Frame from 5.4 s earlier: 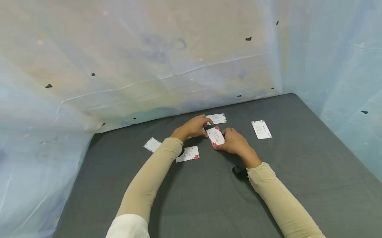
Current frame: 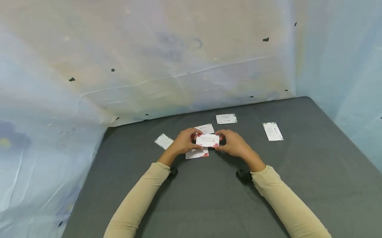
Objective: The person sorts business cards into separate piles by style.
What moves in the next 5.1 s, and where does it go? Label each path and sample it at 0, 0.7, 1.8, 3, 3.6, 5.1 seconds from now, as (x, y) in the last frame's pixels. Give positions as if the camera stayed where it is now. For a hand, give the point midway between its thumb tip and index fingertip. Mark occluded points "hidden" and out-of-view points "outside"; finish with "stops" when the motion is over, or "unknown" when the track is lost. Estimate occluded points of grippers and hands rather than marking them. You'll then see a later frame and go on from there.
white business card with red flowers: (208, 140) (199, 146) (196, 150) stops
left hand: (201, 141) (193, 147) (187, 153) stops
right hand: (214, 141) (205, 146) (201, 151) stops

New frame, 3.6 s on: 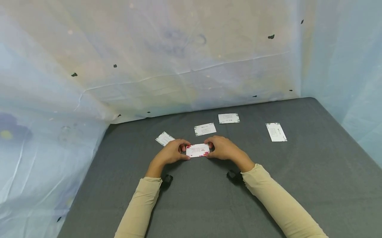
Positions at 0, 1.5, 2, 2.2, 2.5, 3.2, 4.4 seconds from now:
left hand: (188, 152) (188, 153) (188, 152) (188, 152) (188, 149) (190, 135) (196, 130)
right hand: (203, 151) (203, 151) (203, 150) (203, 150) (206, 145) (212, 132) (209, 127)

